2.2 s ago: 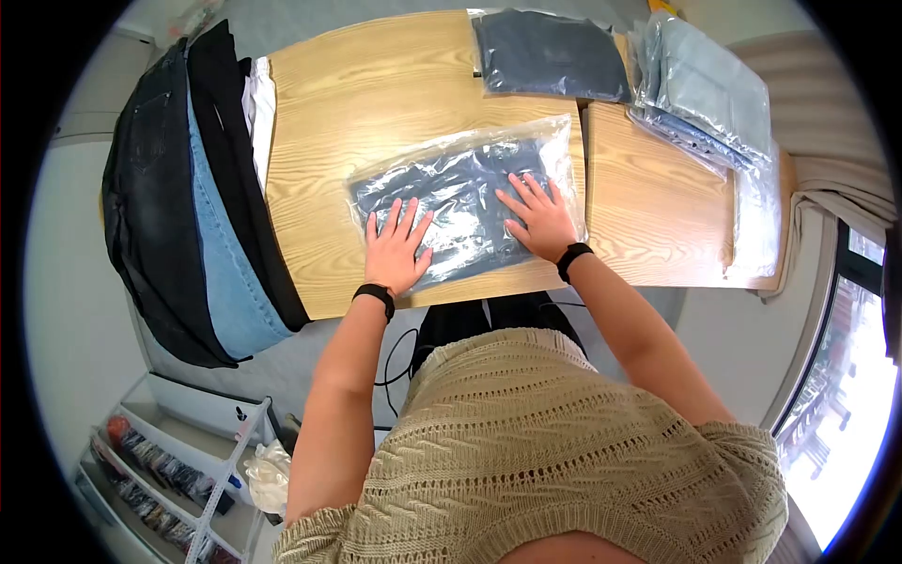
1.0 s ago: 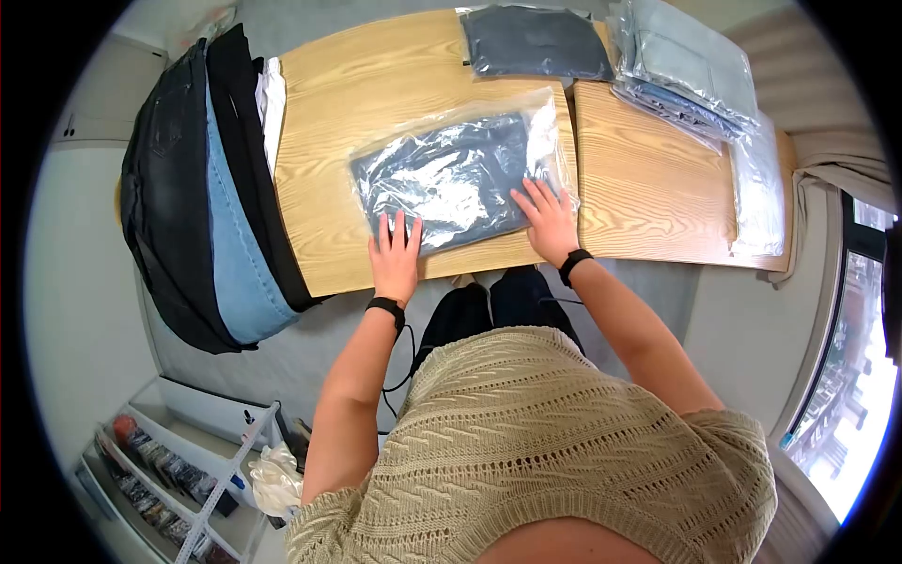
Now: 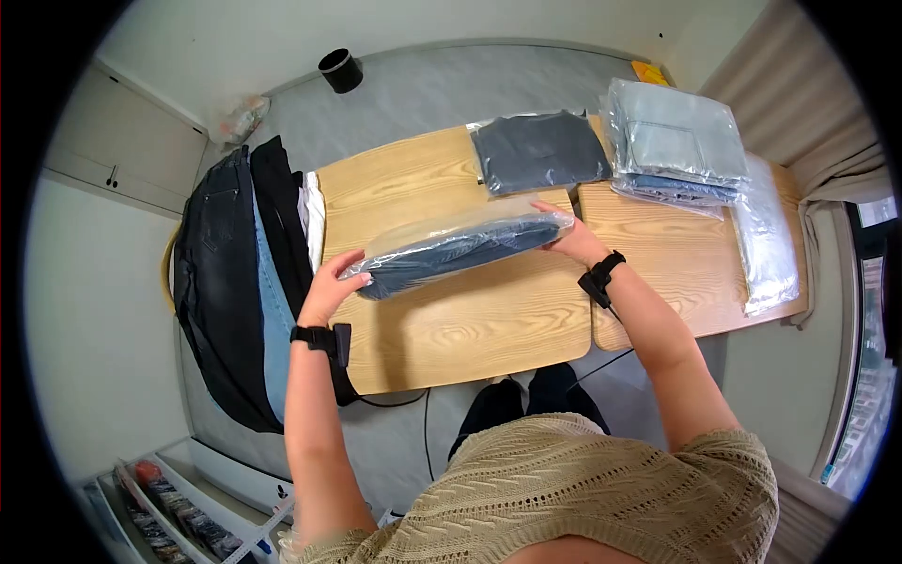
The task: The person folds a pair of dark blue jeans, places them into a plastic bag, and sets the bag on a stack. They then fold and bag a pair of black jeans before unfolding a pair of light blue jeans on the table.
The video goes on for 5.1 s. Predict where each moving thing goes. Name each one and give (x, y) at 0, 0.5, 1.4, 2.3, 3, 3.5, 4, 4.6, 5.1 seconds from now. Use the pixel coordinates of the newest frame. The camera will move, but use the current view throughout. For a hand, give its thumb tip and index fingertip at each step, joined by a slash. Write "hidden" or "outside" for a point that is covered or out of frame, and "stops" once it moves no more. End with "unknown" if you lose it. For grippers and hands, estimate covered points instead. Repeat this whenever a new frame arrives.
dark blue jeans in clear plastic bag: (458, 251) (448, 238) (485, 306) (490, 306) (486, 297) (483, 297) (479, 296) (484, 297) (484, 302)
left hand: (365, 273)/(362, 249) (390, 283)/(375, 268) (425, 357)/(421, 354) (423, 373)/(411, 378) (475, 309)/(469, 278) (474, 308)/(469, 277) (467, 332)/(469, 298) (461, 332)/(464, 298) (428, 334)/(417, 334)
right hand: (535, 244)/(533, 199) (534, 220)/(537, 192) (557, 331)/(561, 296) (577, 324)/(588, 310) (495, 297)/(491, 267) unknown

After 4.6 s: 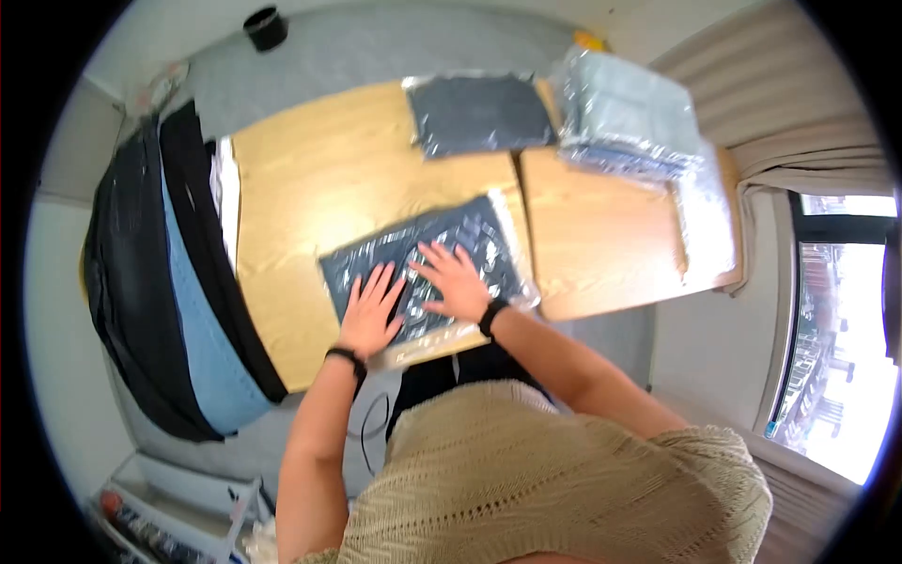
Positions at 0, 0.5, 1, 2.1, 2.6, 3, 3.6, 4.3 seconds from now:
dark blue jeans in clear plastic bag: (423, 274) (420, 275) (435, 303) (643, 101) stops
left hand: (400, 314)/(401, 275) (361, 317)/(348, 316) (344, 330)/(337, 319) (605, 103)/(584, 95) (556, 118)/(546, 100) (328, 311)/(321, 290) (194, 395)/(182, 385) (176, 348)/(169, 349)
right hand: (427, 300)/(412, 261) (488, 262)/(497, 265) (527, 290)/(515, 277) (697, 137)/(693, 131) (713, 179)/(710, 175) (690, 221)/(701, 236) (567, 378)/(577, 381) (564, 426)/(570, 425)

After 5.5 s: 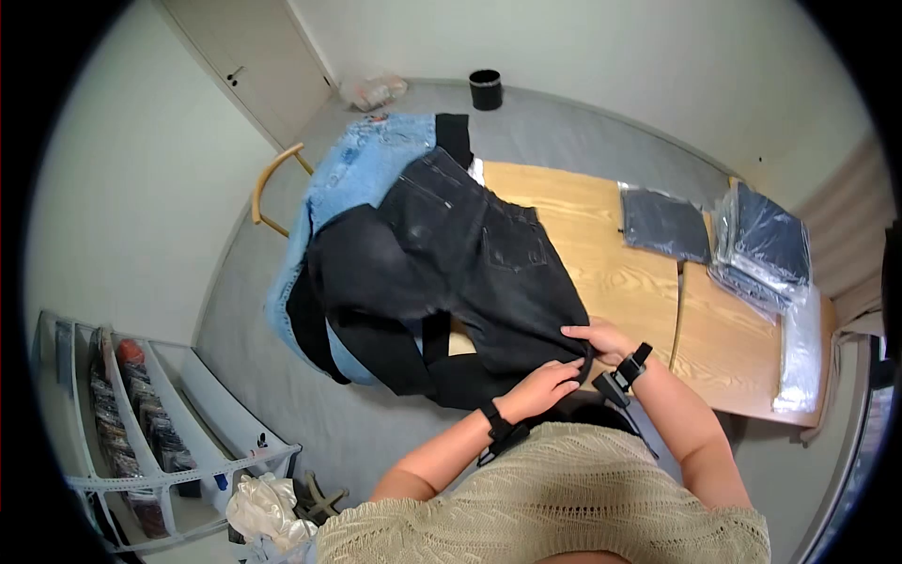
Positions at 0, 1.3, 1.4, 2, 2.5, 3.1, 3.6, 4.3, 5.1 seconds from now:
black jeans with elastic waistband: (451, 282) (536, 328) (562, 342) (701, 456) (752, 464) (771, 525) (778, 497) (774, 461) (754, 476)
left hand: (574, 383)/(578, 371) (532, 239)/(517, 239) (574, 269)/(561, 262) (745, 481)/(741, 466) (798, 444)/(800, 427) (792, 490)/(798, 486) (822, 480)/(834, 454) (808, 464)/(824, 429) (782, 466)/(791, 454)
right hand: (565, 326)/(556, 321) (610, 389)/(604, 384) (618, 398)/(612, 396) (746, 434)/(751, 412) (799, 464)/(803, 454) (809, 529)/(809, 522) (820, 492)/(825, 476) (804, 458)/(814, 445) (782, 470)/(798, 464)

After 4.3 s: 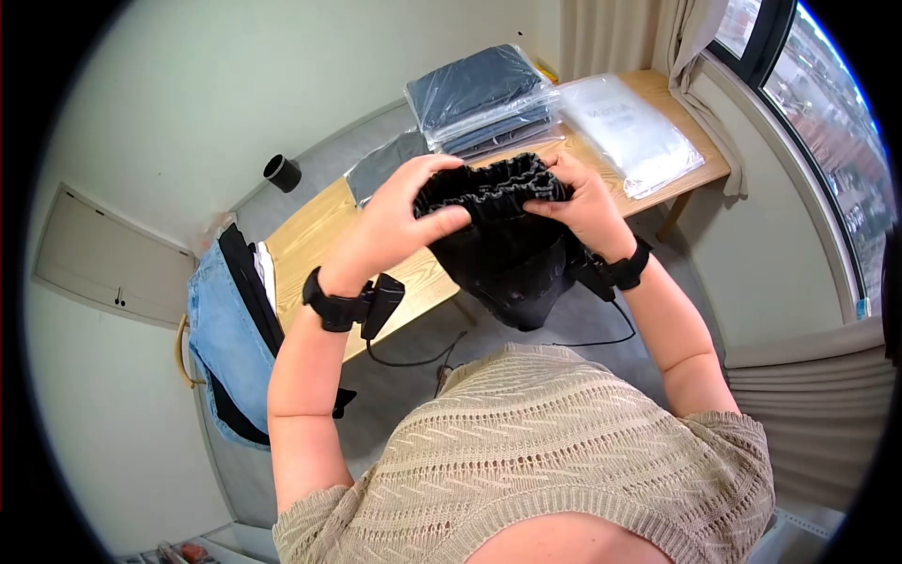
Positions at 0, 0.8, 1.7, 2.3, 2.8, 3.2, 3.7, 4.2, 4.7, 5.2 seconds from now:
black jeans with elastic waistband: (505, 247) (551, 277) (441, 262) (439, 264) (400, 251) (398, 235) (426, 234) (435, 222) (432, 227) (427, 233)
left hand: (464, 212)/(456, 163) (540, 239)/(537, 218) (385, 190)/(388, 148) (259, 268)/(247, 261) (288, 291)/(285, 292) (305, 283)/(297, 268) (392, 306)/(379, 278) (384, 314)/(375, 289) (384, 321)/(370, 294) (397, 310)/(388, 285)
right hand: (525, 207)/(527, 181) (568, 242)/(576, 216) (546, 297)/(543, 280) (595, 252)/(602, 235) (488, 184)/(479, 177) (503, 192)/(502, 189) (560, 166)/(572, 161) (549, 143)/(550, 152) (549, 165)/(572, 171) (577, 153)/(586, 151)

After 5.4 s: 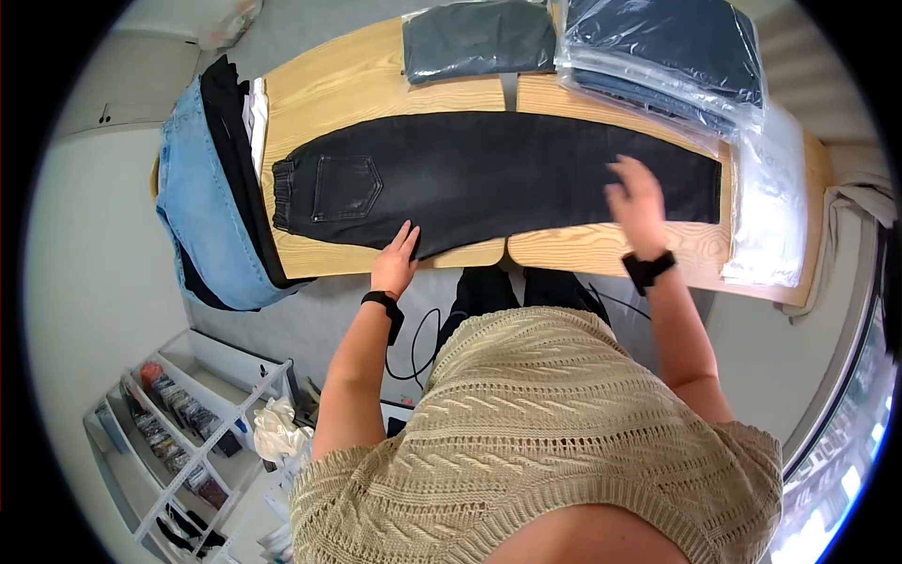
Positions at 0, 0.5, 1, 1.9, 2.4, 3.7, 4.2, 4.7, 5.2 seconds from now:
black jeans with elastic waistband: (486, 176) (434, 184) (431, 189) (434, 185) (436, 187) (471, 184) (498, 181) (489, 182) (427, 187)
left hand: (412, 258)/(417, 224) (401, 259)/(406, 233) (336, 247)/(336, 216) (339, 242)/(337, 230) (343, 221)/(334, 231) (411, 220)/(408, 200) stops
right hand: (614, 183)/(615, 163) (443, 240)/(426, 219) (451, 249)/(437, 229) (488, 226)/(486, 216) (479, 200)/(492, 208) (582, 179)/(581, 175) (698, 210)/(696, 221) (706, 198)/(686, 186) (479, 197)/(478, 154)

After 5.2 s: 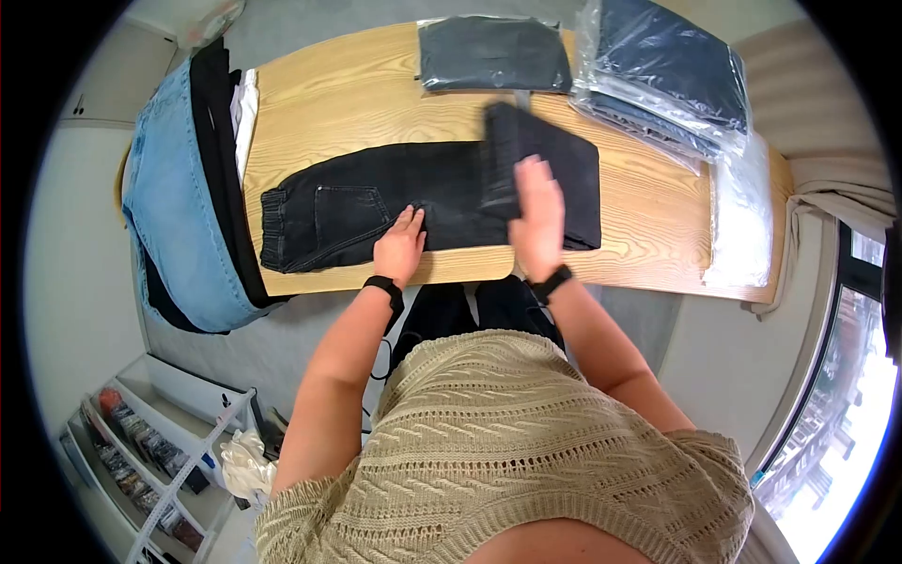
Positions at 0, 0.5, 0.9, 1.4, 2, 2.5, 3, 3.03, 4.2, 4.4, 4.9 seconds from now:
black jeans with elastic waistband: (451, 195) (419, 201) (409, 202) (420, 199) (441, 190) (519, 197) (513, 193) (514, 193) (524, 193) (527, 193) (532, 185)
left hand: (420, 228)/(417, 207) (419, 230)/(418, 208) (401, 234)/(400, 214) (278, 232)/(269, 235) (330, 152)/(348, 133) (493, 212)/(501, 187) (479, 234)/(488, 201) (479, 234)/(488, 200) (501, 235)/(509, 197) (501, 238)/(509, 199) (501, 228)/(494, 189)
right hand: (512, 206)/(521, 163) (483, 224)/(465, 198) (434, 239)/(438, 202) unknown

